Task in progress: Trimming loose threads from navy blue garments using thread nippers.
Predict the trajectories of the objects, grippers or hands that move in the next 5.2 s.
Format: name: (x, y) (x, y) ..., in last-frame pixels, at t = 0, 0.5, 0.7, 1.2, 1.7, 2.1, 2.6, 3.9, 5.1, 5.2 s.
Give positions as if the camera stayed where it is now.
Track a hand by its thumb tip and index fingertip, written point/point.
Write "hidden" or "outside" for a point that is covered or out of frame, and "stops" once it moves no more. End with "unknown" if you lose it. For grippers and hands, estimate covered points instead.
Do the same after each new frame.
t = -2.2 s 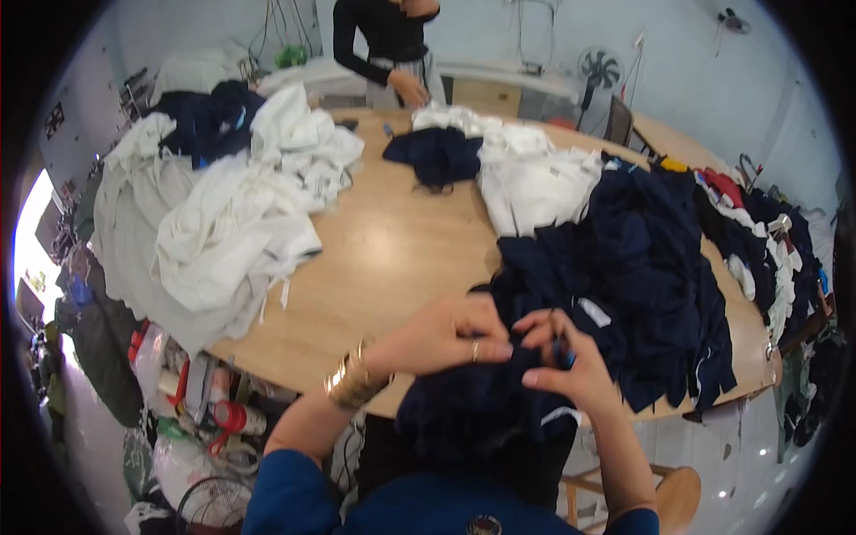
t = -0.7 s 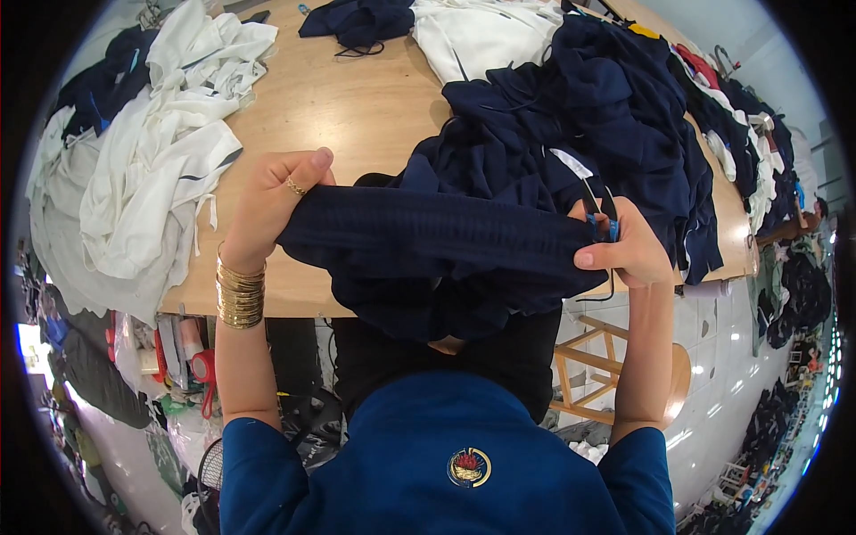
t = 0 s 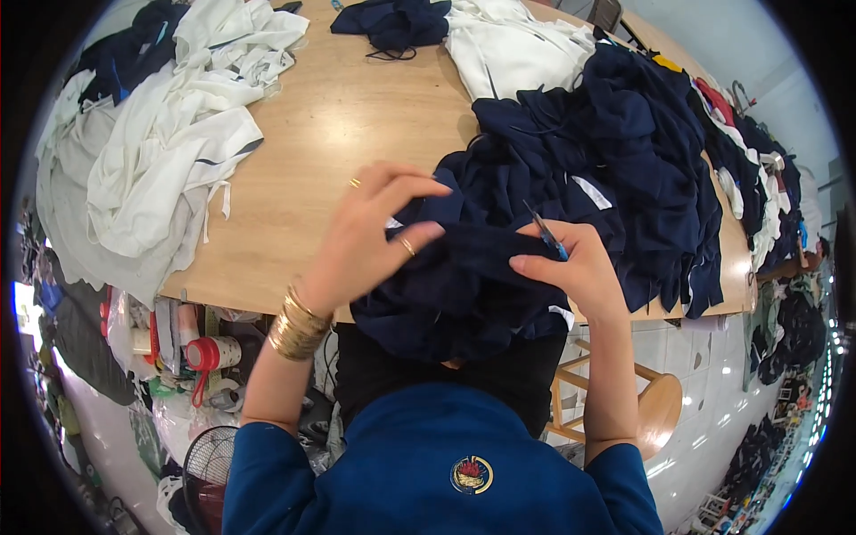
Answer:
navy blue garment: (468, 267) (450, 259) (449, 259) (445, 258) (443, 265) (433, 268) (433, 268) (445, 256) (456, 250) (457, 252)
blue thread nippers: (550, 238) (557, 231) (563, 224) (554, 215) (497, 210) (530, 233) (323, 215) (336, 218) stops
white fabric strip: (219, 198) (219, 198) (219, 198) (219, 198) (219, 198) (219, 198) (255, 217) (514, 287) (551, 235) (496, 274)
left hand: (433, 225)/(431, 193) (450, 299)/(457, 272) (434, 296)/(441, 272) (417, 277)/(432, 255) (443, 236)/(444, 232) (271, 206)/(264, 199) (279, 212)/(277, 213) (451, 249)/(438, 249) (494, 294)/(495, 284) (488, 303)/(491, 283)
right hand: (516, 264)/(516, 247) (516, 270)/(511, 248) (520, 261)/(517, 240) (510, 249)/(507, 232) (467, 207)/(469, 203) (495, 246)/(492, 223) (341, 231)/(328, 198) (506, 292)/(509, 268) (536, 262)/(536, 232) (479, 293)/(488, 251)

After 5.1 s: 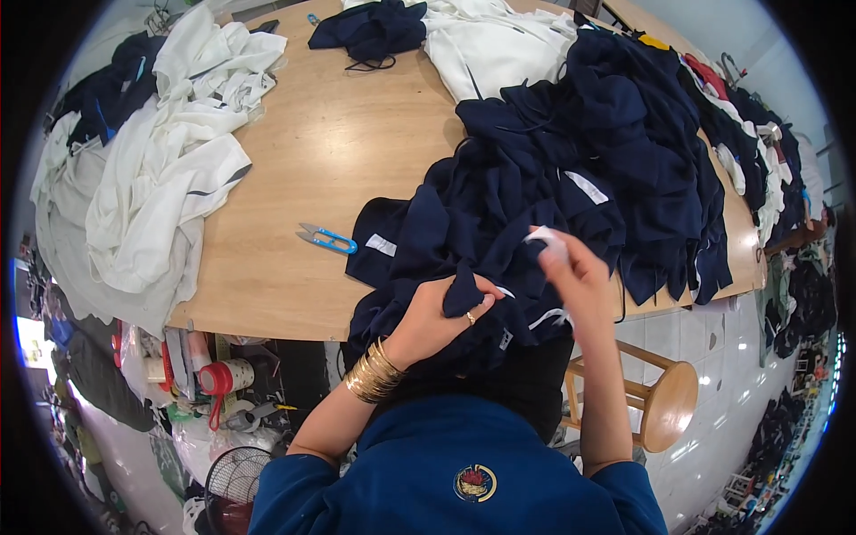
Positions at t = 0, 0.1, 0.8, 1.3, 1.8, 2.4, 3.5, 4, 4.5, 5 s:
navy blue garment: (452, 261) (453, 263) (450, 266) (453, 267) (448, 276) (458, 263) (466, 253) (466, 260) (467, 286) (473, 260)
white fabric strip: (543, 241) (490, 286) (493, 278) (483, 306) (490, 282) (486, 284) hidden (499, 278) (505, 335) (504, 292)
left hand: (492, 304)/(493, 293) (487, 313)/(489, 293) (471, 308)/(473, 286) (465, 291)/(459, 252) (459, 288)/(456, 267) (477, 280)/(476, 277) (491, 276)/(485, 251) (490, 261)/(476, 238) (491, 317)/(495, 294) (494, 265)/(491, 247)
right hand: (531, 268)/(530, 237) (475, 306)/(480, 262) (493, 242)/(480, 238) (480, 267)/(475, 258) (503, 267)/(497, 247) (473, 258)/(480, 242) (497, 274)/(502, 276) (499, 284)/(507, 283) (511, 323)/(515, 316) (506, 286)/(509, 273)

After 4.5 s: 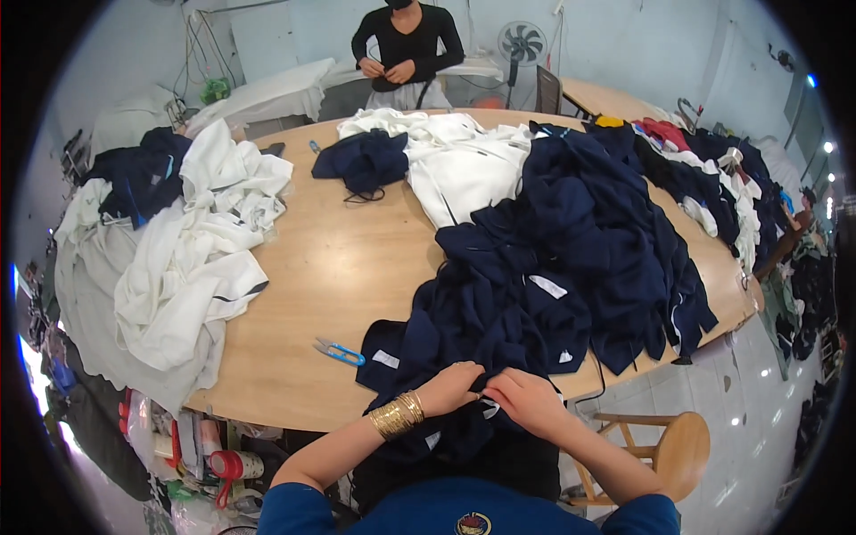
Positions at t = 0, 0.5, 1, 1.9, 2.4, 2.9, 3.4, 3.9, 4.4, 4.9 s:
navy blue garment: (455, 368) (454, 351) (457, 347) (448, 364) (450, 364) stops
white fabric strip: (488, 403) (483, 370) (481, 366) (475, 358) (471, 353) (465, 364) (454, 359) (473, 384) (479, 370) (477, 380)
left hand: (480, 395)/(482, 375) (477, 349)/(474, 335) (475, 348)/(472, 340) (458, 347)/(466, 349) (469, 348)/(459, 351) (463, 365)/(466, 366) (468, 373)/(474, 377) (474, 389)/(473, 393) (476, 392)/(477, 386) (473, 384)/(478, 386)
right hand: (493, 393)/(496, 387) (490, 365)/(491, 354) (492, 378)/(490, 371) (488, 374)/(483, 367) (480, 371)/(481, 366) (463, 362)/(467, 374) (474, 356)/(471, 359) (480, 385)/(483, 382) (483, 385)/(485, 374) (489, 380)/(493, 377)

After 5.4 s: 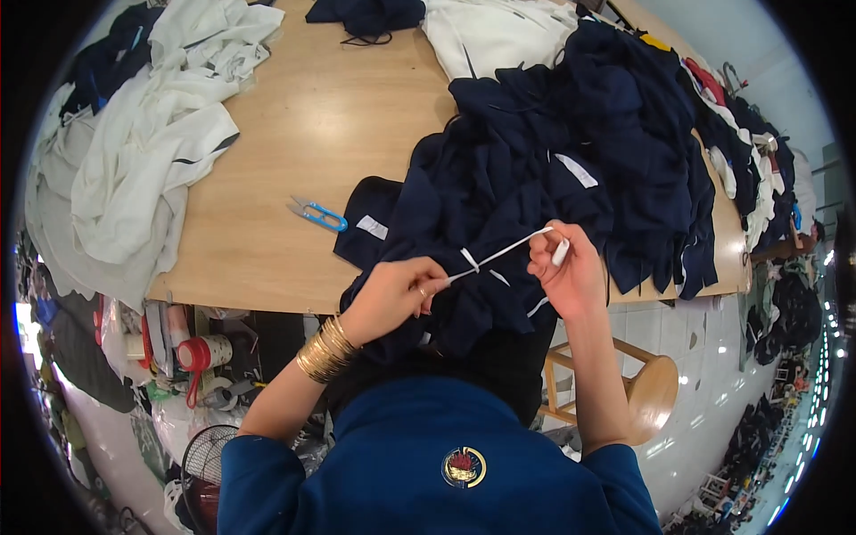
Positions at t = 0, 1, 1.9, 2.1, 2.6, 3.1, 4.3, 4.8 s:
navy blue garment: (435, 261) (435, 261) (435, 261) (435, 261) (435, 261) (469, 265) (568, 362) (770, 171)
white fabric strip: (484, 262) (440, 278) (451, 266) (448, 262) (462, 295) (529, 374) hidden hidden
left hand: (440, 281)/(443, 283) (440, 286)/(441, 297) (443, 273)/(445, 278) (438, 266)/(449, 272) (437, 298)/(434, 286) (508, 268)/(514, 233) (497, 267)/(504, 265) (510, 342)/(517, 342)
right hand: (556, 226)/(556, 241) (457, 296)/(458, 289) (466, 286)/(469, 275) (460, 289)/(463, 272) (495, 308)/(504, 308) (471, 341)/(494, 268) (635, 352)/(628, 348) (725, 196)/(711, 193)

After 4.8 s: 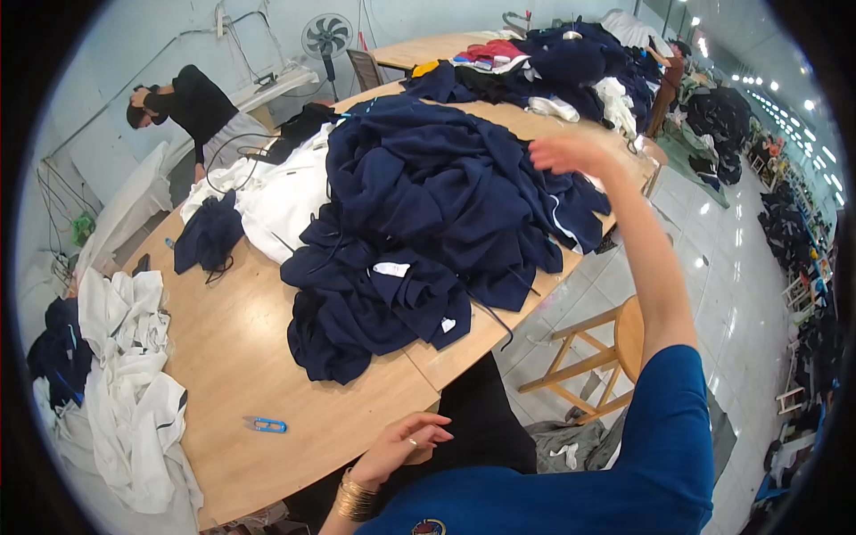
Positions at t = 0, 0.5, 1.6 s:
left hand: (430, 428)/(444, 421) (440, 494)/(473, 478) (245, 529)/(250, 522)
right hand: (538, 139)/(532, 148) (484, 323)/(467, 316) (334, 470)/(323, 475)

